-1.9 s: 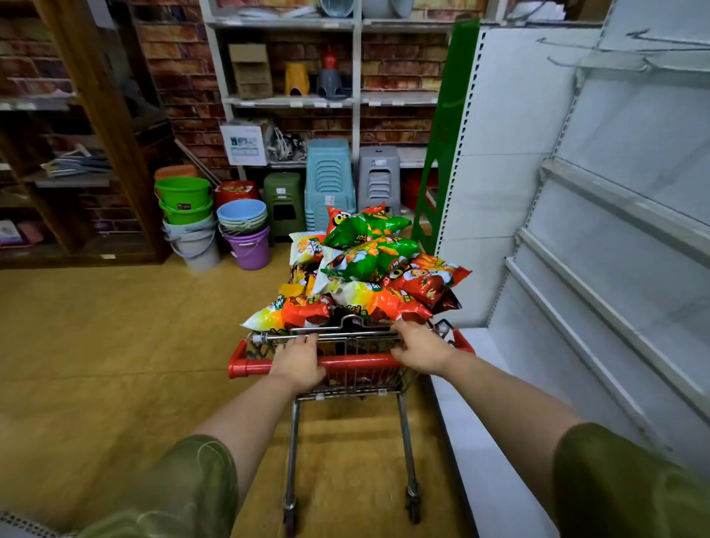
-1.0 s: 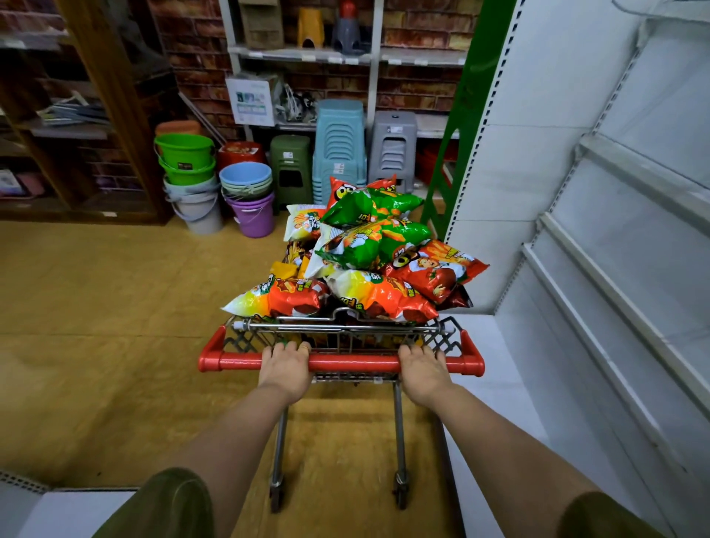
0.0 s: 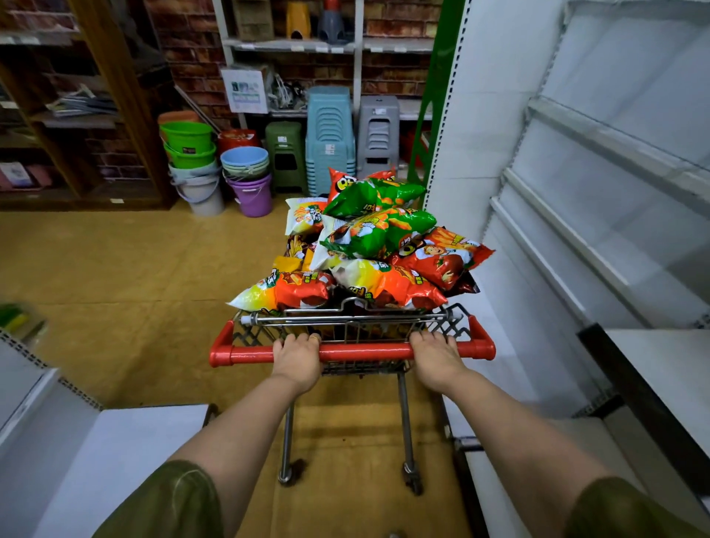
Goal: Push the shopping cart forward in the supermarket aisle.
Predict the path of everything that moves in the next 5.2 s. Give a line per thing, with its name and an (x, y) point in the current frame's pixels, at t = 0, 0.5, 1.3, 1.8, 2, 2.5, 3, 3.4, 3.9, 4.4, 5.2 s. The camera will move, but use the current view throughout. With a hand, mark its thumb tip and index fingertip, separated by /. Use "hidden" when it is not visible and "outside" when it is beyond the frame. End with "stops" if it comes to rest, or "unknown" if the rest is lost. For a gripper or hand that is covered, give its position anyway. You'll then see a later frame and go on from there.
shopping cart with red handle: (352, 331) (356, 477) hidden hidden hidden hidden hidden hidden hidden hidden hidden
left hand: (321, 353)/(317, 334) (311, 521)/(305, 479) unknown
right hand: (424, 353)/(410, 336) (459, 519)/(433, 483) unknown

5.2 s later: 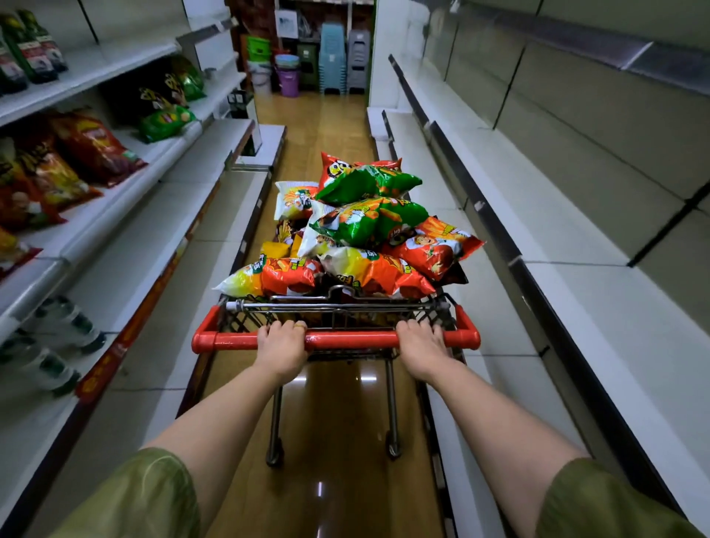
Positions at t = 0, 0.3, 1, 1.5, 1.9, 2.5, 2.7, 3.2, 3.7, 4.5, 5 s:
shopping cart with red handle: (337, 318) (338, 390) outside outside hidden hidden hidden hidden hidden hidden hidden
left hand: (308, 341)/(304, 321) (297, 446)/(296, 416) outside unknown
right hand: (409, 340)/(396, 327) (428, 449)/(412, 424) outside unknown

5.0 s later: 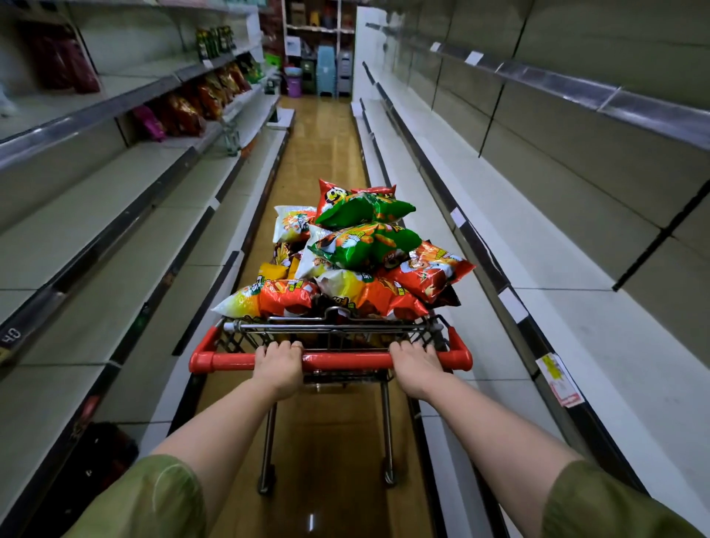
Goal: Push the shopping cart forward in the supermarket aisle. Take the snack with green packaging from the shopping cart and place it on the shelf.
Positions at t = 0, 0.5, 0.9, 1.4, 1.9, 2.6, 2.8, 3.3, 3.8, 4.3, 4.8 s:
green snack bag: (363, 210) (363, 210) (363, 210) (363, 210) (363, 210) (342, 220) (344, 213) (373, 129) (409, 115) (392, 190) (426, 188)
green snack bag: (365, 245) (365, 245) (365, 245) (365, 245) (365, 245) (368, 245) (370, 244) (347, 216) (313, 196) (319, 210) (350, 199)
left hand: (300, 361)/(299, 341) (303, 371)/(297, 344) (349, 336)/(336, 313) (362, 256)/(349, 235) (380, 264)/(361, 222) (363, 261)/(358, 225) (363, 261)/(359, 222) (350, 230)/(335, 204) (308, 200)/(317, 203) (321, 204)/(336, 213) (394, 212)/(372, 216)
right hand: (404, 363)/(392, 346) (391, 373)/(391, 351) (389, 319)/(386, 317) (390, 230)/(386, 234) (376, 212)/(377, 182) (356, 234)/(342, 202) (363, 219)/(347, 194) (381, 141)/(386, 101) (430, 84)/(429, 85) (405, 143)/(392, 165) (426, 133)/(416, 171)

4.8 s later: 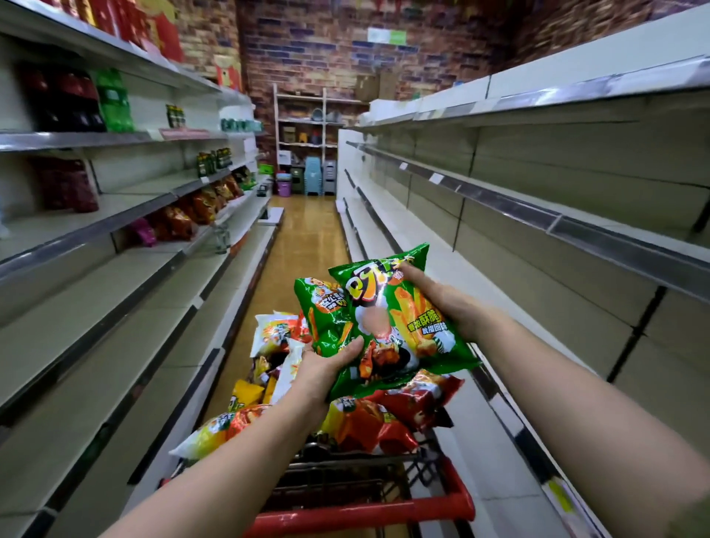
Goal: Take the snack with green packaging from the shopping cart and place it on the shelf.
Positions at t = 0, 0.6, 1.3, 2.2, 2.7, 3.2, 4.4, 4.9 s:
green snack bag: (399, 316) (457, 268) outside hidden hidden hidden hidden hidden
green snack bag: (326, 327) (373, 285) (667, 332) outside hidden hidden hidden hidden
left hand: (370, 343)/(350, 337) (395, 323)/(403, 304) outside unknown
right hand: (395, 266)/(389, 299) (451, 229)/(455, 227) outside unknown

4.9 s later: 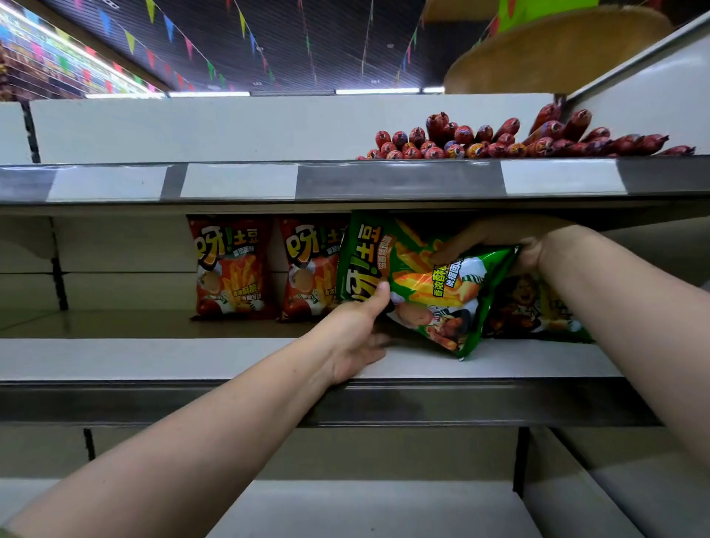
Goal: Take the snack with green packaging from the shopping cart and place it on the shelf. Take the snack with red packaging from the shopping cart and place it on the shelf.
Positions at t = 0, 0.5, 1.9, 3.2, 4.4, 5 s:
green snack bag: (422, 283) (434, 293) (446, 273) hidden hidden hidden
left hand: (389, 288)/(403, 305) (383, 281)/(394, 291) (421, 313)/(397, 295) outside unknown
right hand: (427, 269)/(421, 262) (437, 295)/(443, 289) (423, 281)/(452, 261) outside outside outside

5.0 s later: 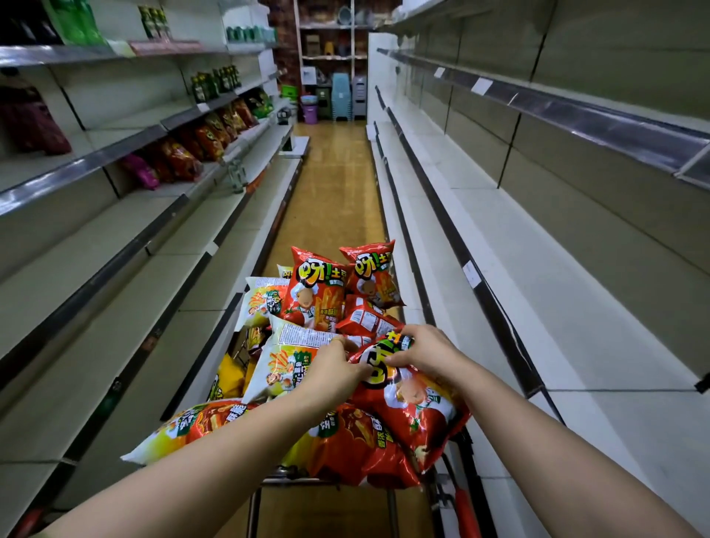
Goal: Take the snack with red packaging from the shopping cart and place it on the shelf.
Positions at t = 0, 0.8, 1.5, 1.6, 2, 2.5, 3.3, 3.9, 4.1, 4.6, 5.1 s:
red snack bag: (408, 390) (350, 288) (359, 270) (366, 267) (363, 271) (360, 268) (477, 164) hidden hidden hidden hidden
red snack bag: (317, 291) (317, 291) (317, 291) (317, 291) (316, 288) (313, 264) (389, 154) hidden hidden hidden hidden
left hand: (370, 360)/(355, 341) (364, 318)/(338, 302) (310, 256)/(327, 287) (300, 254)/(307, 282) (327, 287)/(296, 294) (321, 273)/(299, 261) (413, 167)/(419, 151) unknown
right hand: (383, 359)/(394, 335) (358, 259)/(385, 252) (368, 257)/(364, 272) (376, 253)/(373, 269) (373, 258)/(370, 270) (365, 253)/(365, 264) (490, 134)/(480, 160) unknown

